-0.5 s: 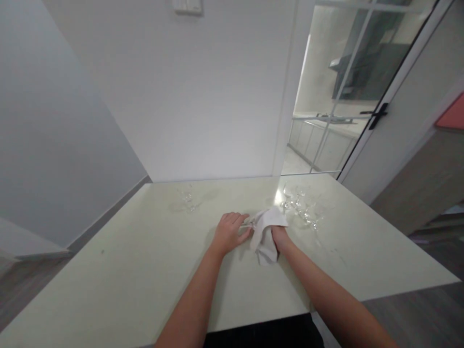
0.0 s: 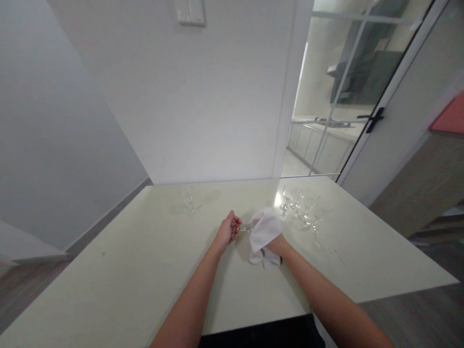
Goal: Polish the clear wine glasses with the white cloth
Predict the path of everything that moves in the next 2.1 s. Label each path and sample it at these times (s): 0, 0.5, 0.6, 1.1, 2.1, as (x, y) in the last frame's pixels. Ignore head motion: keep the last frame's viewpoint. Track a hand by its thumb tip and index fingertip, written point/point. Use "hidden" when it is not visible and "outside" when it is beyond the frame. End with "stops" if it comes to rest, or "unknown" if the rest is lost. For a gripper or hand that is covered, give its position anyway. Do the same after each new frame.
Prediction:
left hand: (233, 210)/(241, 224) (247, 222)/(244, 229) (238, 212)/(243, 225) (250, 225)/(247, 229) (242, 214)/(242, 225)
right hand: (258, 235)/(261, 222) (260, 227)/(260, 220) (256, 234)/(258, 224) (262, 225)/(262, 219) (254, 233)/(254, 219)

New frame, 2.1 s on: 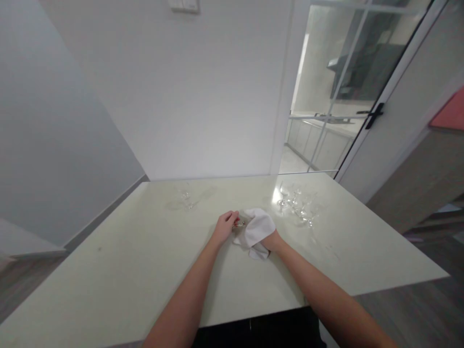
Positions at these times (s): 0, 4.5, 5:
clear wine glass: (247, 225) (258, 216) (256, 216)
left hand: (238, 211)/(238, 221) (248, 217)/(241, 220) (244, 214)/(245, 221)

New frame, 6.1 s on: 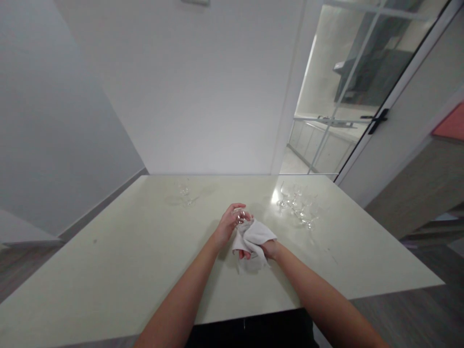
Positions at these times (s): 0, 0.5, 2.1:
right hand: (245, 236)/(244, 253) (238, 236)/(235, 236) (247, 226)/(242, 229)

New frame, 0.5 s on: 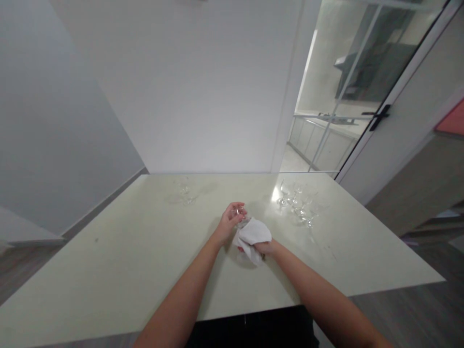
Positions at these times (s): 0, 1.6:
right hand: (238, 235)/(234, 235) (246, 225)/(241, 228)

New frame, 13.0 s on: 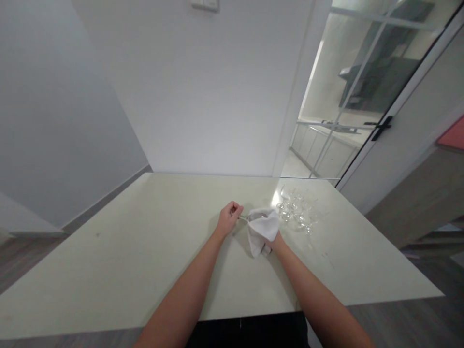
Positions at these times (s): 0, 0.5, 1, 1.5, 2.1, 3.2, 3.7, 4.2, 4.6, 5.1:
white cloth: (262, 229) (261, 233) (259, 236) (262, 237) (261, 237) (262, 239) stops
left hand: (243, 209)/(240, 214) (235, 199)/(239, 214) (236, 204)/(239, 209) (240, 208)/(241, 211) (241, 208)/(240, 213) (241, 206)/(242, 214) (240, 205)/(241, 214) (239, 209)/(239, 218) stops

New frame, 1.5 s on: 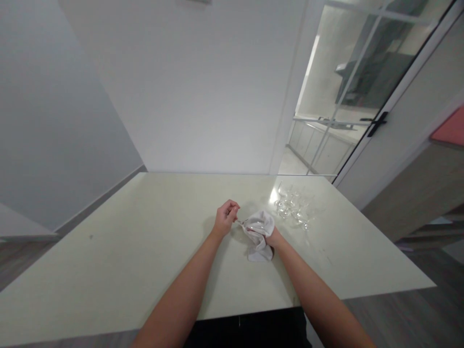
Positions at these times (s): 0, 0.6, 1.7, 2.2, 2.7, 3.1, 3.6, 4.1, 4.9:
right hand: (248, 231)/(248, 230) (249, 224)/(247, 225) (250, 221)/(250, 227) (250, 226)/(249, 227) (250, 227)/(250, 226) (249, 227)/(247, 225) (252, 219)/(253, 223) (250, 230)/(248, 221) (250, 226)/(249, 221)

